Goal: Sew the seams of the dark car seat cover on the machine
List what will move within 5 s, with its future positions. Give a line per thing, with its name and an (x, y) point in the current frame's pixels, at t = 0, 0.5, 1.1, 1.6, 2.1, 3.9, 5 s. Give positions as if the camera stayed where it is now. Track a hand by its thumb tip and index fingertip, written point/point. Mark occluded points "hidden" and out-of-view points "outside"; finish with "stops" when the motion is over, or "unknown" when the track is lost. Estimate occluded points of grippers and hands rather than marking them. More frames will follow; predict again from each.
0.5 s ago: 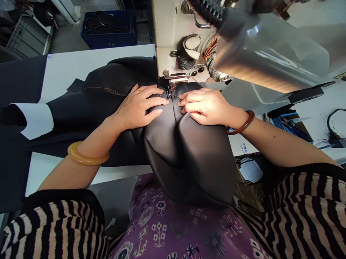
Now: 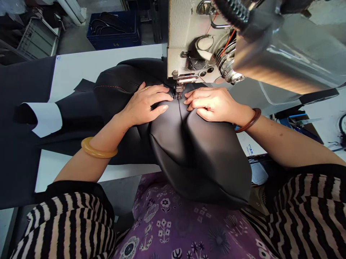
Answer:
dark leather car seat cover: (157, 129) (157, 120) (158, 114) (158, 120) (155, 116) (142, 107) (129, 126)
left hand: (166, 104)/(172, 99) (164, 132)/(164, 113) (153, 124)/(173, 112) (157, 117)/(172, 114) (160, 113)/(172, 106) (157, 114)/(156, 105) unknown
right hand: (199, 105)/(190, 112) (200, 117)/(190, 124) (196, 121)/(186, 124) (197, 112)/(189, 118) (201, 103)/(188, 112) (202, 112)/(188, 111) (187, 133)/(188, 135)

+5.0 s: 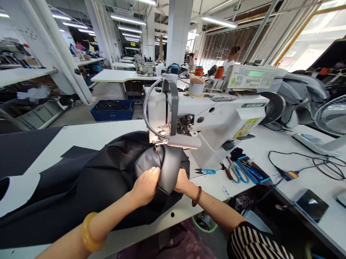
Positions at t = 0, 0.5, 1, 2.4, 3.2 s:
dark leather car seat cover: (116, 180) (117, 171) (118, 166) (122, 160) (118, 158)
right hand: (169, 181)/(170, 183) (182, 174)/(182, 178) (170, 193)/(168, 166) (163, 179)/(166, 174) (156, 175)/(162, 171)

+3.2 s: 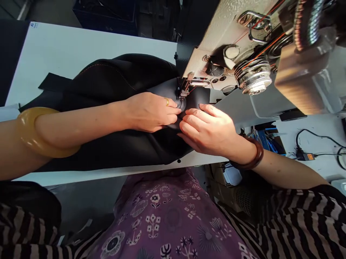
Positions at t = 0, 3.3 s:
dark leather car seat cover: (119, 94) (130, 137)
left hand: (167, 121)/(167, 121) (156, 117)/(160, 117)
right hand: (177, 132)/(184, 127) (200, 118)/(187, 120)

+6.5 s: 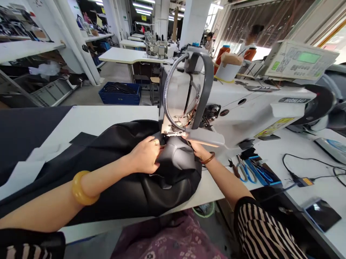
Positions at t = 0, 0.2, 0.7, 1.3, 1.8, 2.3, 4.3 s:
dark leather car seat cover: (127, 180) (131, 174) (132, 176) (131, 178) (129, 180) (128, 163) (138, 190)
right hand: (184, 132)/(184, 132) (189, 151)/(188, 146) (175, 167)/(177, 168) (172, 157)/(172, 157) (173, 155)/(175, 163) (170, 153)/(167, 154) (174, 153)/(171, 152)

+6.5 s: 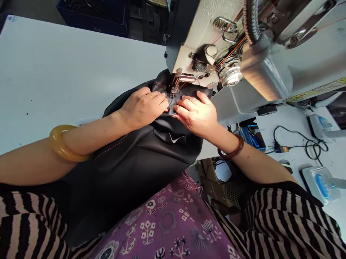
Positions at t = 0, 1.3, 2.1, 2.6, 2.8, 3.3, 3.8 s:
dark leather car seat cover: (138, 155) (136, 157) (134, 151) (138, 148) (139, 151) (139, 153) (140, 154)
left hand: (170, 105)/(162, 108) (163, 114)/(166, 106) (160, 111)/(167, 111) (169, 106)/(167, 108) (167, 107)/(167, 109) (171, 110)/(166, 110) (171, 109)/(168, 107)
right hand: (173, 114)/(175, 112) (172, 139)/(174, 140) (177, 116)/(174, 116) (177, 119)/(172, 110) (180, 118)/(174, 110) (181, 113)/(174, 108) (179, 111)/(176, 107)

